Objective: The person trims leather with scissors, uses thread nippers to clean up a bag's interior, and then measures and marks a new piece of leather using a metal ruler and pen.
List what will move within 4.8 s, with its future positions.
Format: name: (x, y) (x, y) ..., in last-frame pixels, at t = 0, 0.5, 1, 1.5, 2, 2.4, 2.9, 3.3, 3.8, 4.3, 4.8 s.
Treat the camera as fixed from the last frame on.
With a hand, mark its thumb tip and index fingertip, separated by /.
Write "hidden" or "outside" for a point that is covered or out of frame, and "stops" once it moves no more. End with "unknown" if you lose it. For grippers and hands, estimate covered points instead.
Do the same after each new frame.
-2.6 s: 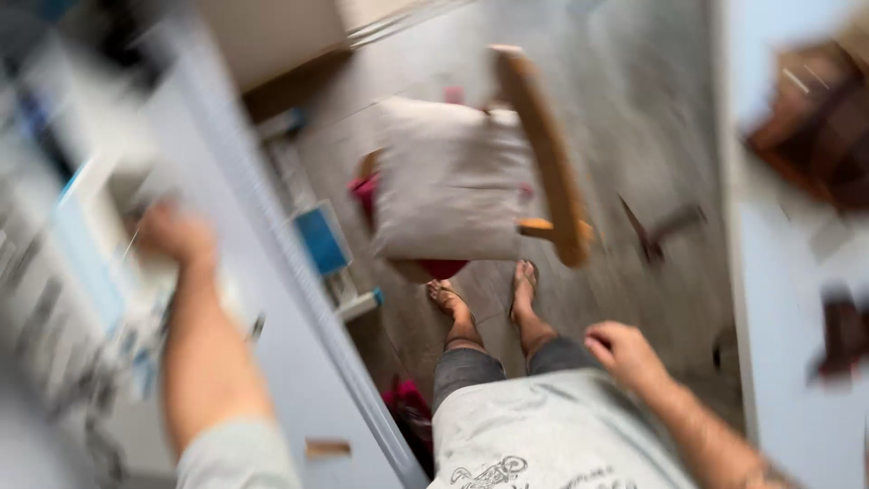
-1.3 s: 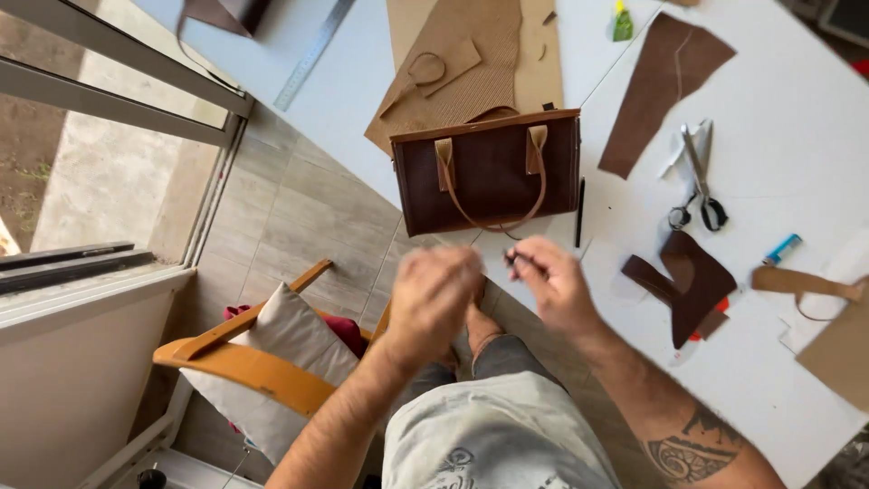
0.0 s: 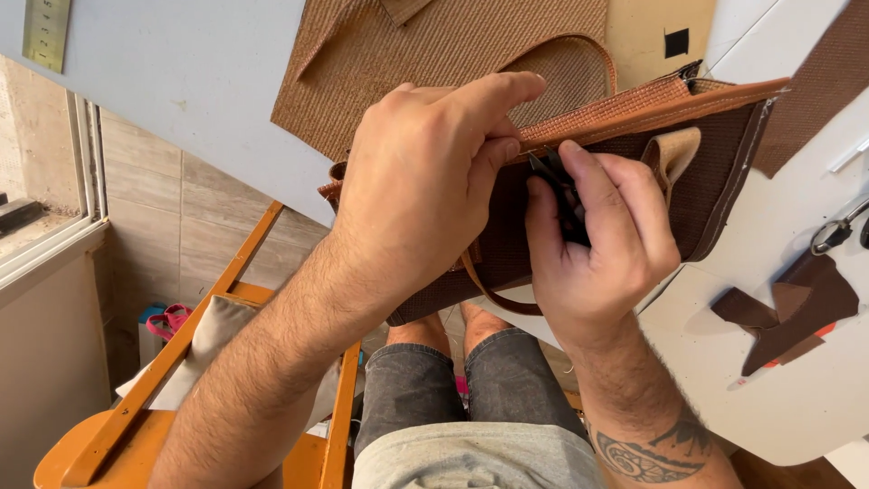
black thread nippers: (562, 190) (559, 190) (562, 190) (558, 184) (560, 183) (581, 195) (579, 201) (552, 173) (533, 157) (537, 157) (530, 156)
left hand: (507, 139)/(533, 82) (507, 145)/(532, 90) (502, 139)/(529, 85) (501, 141)/(529, 87) (508, 142)/(531, 84) (500, 142)/(530, 85) (502, 120)/(485, 160) (482, 119)/(462, 117) (472, 116)/(477, 107) stops
right hand: (554, 168)/(569, 147) (552, 171)/(573, 150) (554, 172)/(574, 146) (550, 160)/(567, 137) (551, 164)/(570, 135) (560, 163)/(575, 166) (558, 183)/(585, 175) (543, 157)/(562, 147) (523, 138)/(541, 122) (528, 140)/(548, 125) (517, 138)/(537, 123)

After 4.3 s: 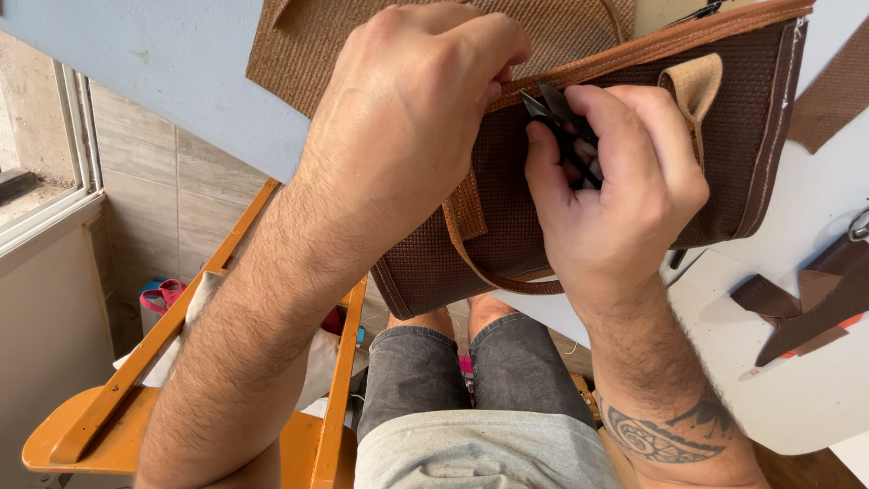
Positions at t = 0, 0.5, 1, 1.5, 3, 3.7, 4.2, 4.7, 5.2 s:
black thread nippers: (562, 133) (554, 132) (561, 133) (592, 151) (554, 90) (547, 93) (600, 84) (581, 87) (567, 112)
left hand: (492, 83)/(501, 74) (488, 89)/(498, 71) (493, 101)/(508, 75) (485, 82)/(503, 75) (490, 66)/(486, 75) (488, 72)/(481, 76) (480, 78)/(480, 58) (480, 32)/(486, 55) (473, 94)/(510, 41)
right hand: (552, 113)/(577, 95) (540, 110)/(564, 92) (544, 113)/(570, 97) (572, 128)/(611, 107) (537, 74)/(587, 84) (528, 75)/(569, 87) (591, 78)/(624, 57) (567, 89)/(602, 63) (539, 100)/(578, 75)

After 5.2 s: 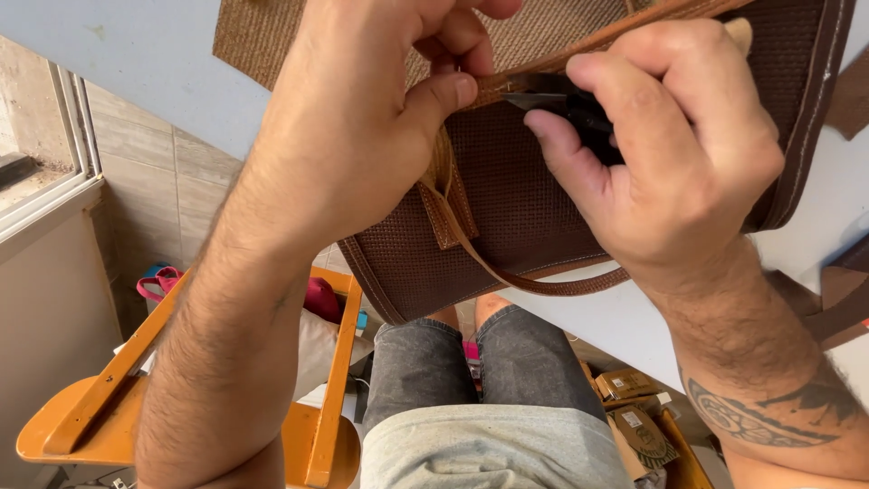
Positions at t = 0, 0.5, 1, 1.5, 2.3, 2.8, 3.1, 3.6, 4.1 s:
brown leather handbag: (546, 160) (555, 165) (553, 171) (557, 175) (557, 186) (578, 207) (619, 298) (588, 243) (571, 229)
black thread nippers: (568, 106) (566, 119) (562, 127) (585, 144) (578, 155) (710, 288) outside outside outside
left hand: (461, 86)/(502, 25) (465, 101)/(528, 34) (469, 111)/(536, 35) (469, 120)/(541, 42) (476, 133)/(549, 49) (519, 172)/(529, 154) (649, 430)/(604, 431) (501, 432)/(470, 417) (322, 392)/(265, 312)
right hand: (535, 92)/(581, 64) (548, 133)/(587, 80) (545, 149)/(585, 105) (561, 165)/(614, 121) (554, 175)/(601, 137) (679, 307)/(734, 261) outside outside outside

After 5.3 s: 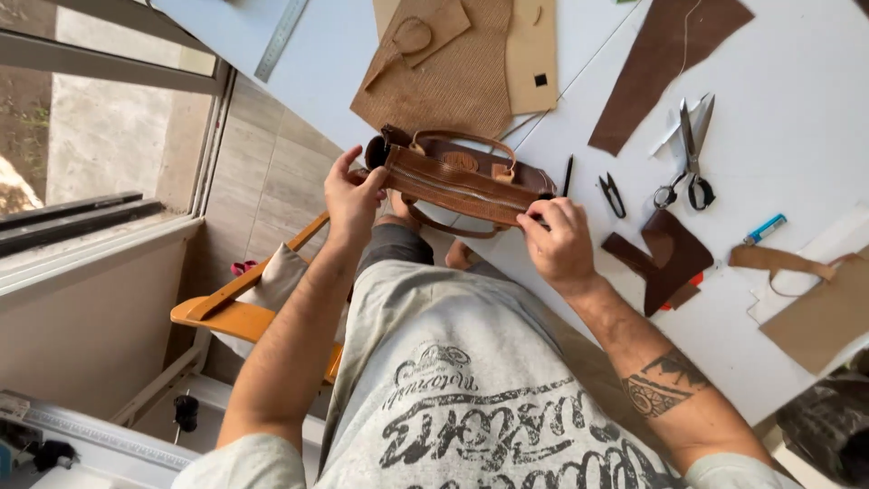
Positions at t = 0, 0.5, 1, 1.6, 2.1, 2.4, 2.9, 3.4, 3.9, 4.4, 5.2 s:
brown leather handbag: (459, 183) (452, 176) (455, 164) (450, 224) (461, 245) (462, 245) (471, 259) (476, 260) (472, 267) (467, 264) (475, 260)
black thread nippers: (612, 196) (612, 196) (612, 196) (617, 187) (529, 272) (501, 275) (507, 273) (504, 277) (503, 301) (491, 290) (487, 277)
left hand: (382, 173)/(359, 149) (404, 204)/(362, 203) (427, 190)/(435, 197) (425, 217)/(437, 208) (441, 246)/(438, 240) (449, 292)/(449, 261) (455, 277)/(454, 280) (452, 285)/(455, 283) (455, 292)/(455, 293) (442, 285)/(433, 292) (458, 286)/(434, 296)
right hand: (522, 215)/(523, 221) (454, 214)/(454, 212) (494, 200)/(494, 204) (615, 194)/(628, 185) (485, 295)/(510, 222) (487, 242)/(482, 227) (496, 281)/(518, 236) (487, 284)/(516, 245) (490, 307)/(515, 265) (471, 296)/(497, 272) (470, 285)/(495, 260)

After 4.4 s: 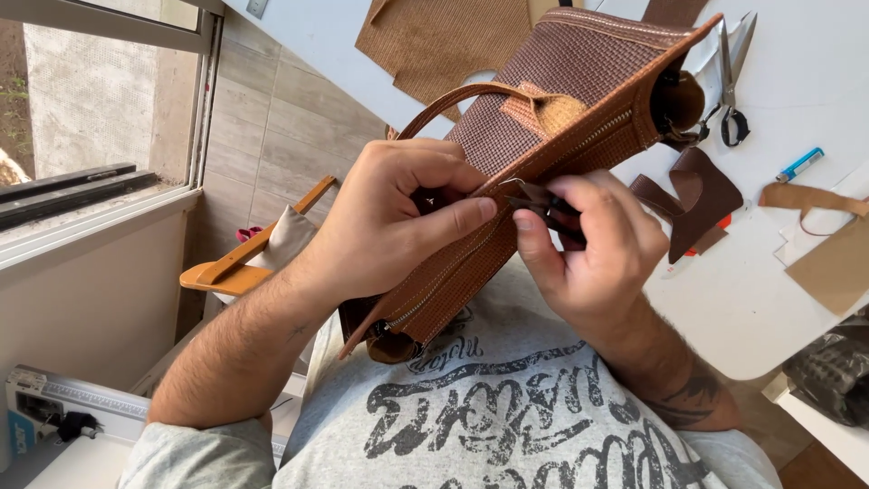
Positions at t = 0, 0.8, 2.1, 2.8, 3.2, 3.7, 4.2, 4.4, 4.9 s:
brown leather handbag: (523, 174) (534, 167) (533, 157) (538, 163) (531, 160) (530, 164) (522, 161) (508, 154) (489, 127)
black thread nippers: (546, 208) (542, 193) (558, 183) (558, 187) (569, 197) (538, 195) (594, 198) (610, 198) (658, 175)
left hand: (493, 201)/(481, 212) (515, 198)/(486, 213) (505, 189)/(491, 199) (513, 197)/(504, 205) (503, 194)/(490, 204) (507, 196)/(485, 211) (491, 192)/(480, 200) (480, 175)/(464, 187) (464, 133)/(445, 149)
right hand: (525, 214)/(552, 188) (525, 200)/(549, 174) (539, 186)/(568, 167) (538, 195)/(570, 173) (549, 197)/(562, 180) (521, 200)/(545, 176) (576, 200)/(583, 188) (604, 206)/(604, 181) (646, 113)/(658, 155)

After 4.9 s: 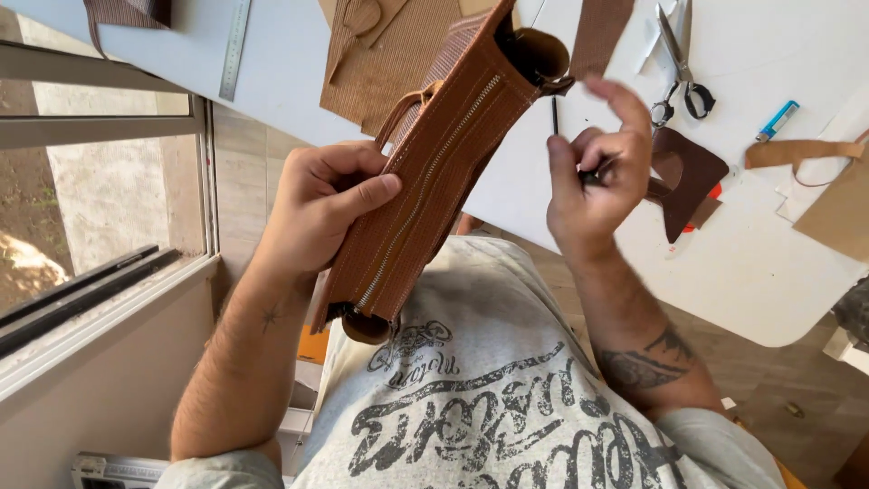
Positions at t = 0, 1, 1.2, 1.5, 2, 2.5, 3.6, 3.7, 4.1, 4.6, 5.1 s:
brown leather handbag: (432, 163) (428, 133) (425, 130) (425, 130) (425, 130) (427, 132) (426, 132) (425, 130) (425, 126) (423, 125) (421, 118)
black thread nippers: (592, 177) (542, 153) (556, 154) (601, 138) (530, 167) (534, 140) (552, 139) (547, 139) (546, 129) (535, 157) (545, 122)
left hand: (399, 179)/(385, 197) (324, 105)/(326, 91) (278, 150)/(272, 136) (329, 177)/(314, 165) (343, 183)/(322, 168) (346, 170)/(334, 161) (345, 169)/(336, 167) (343, 169)/(334, 164) (343, 167)/(335, 168) (341, 166)/(339, 152) (331, 154)/(326, 150)
right hand: (561, 126)/(584, 160) (523, 144)/(520, 139) (537, 139)/(553, 163) (579, 120)/(591, 138) (514, 154)/(518, 136) (521, 138)/(520, 123) (536, 132)/(530, 124) (532, 133)/(527, 124) (528, 126)/(527, 119) (520, 149)/(519, 140) (522, 115)/(528, 112)

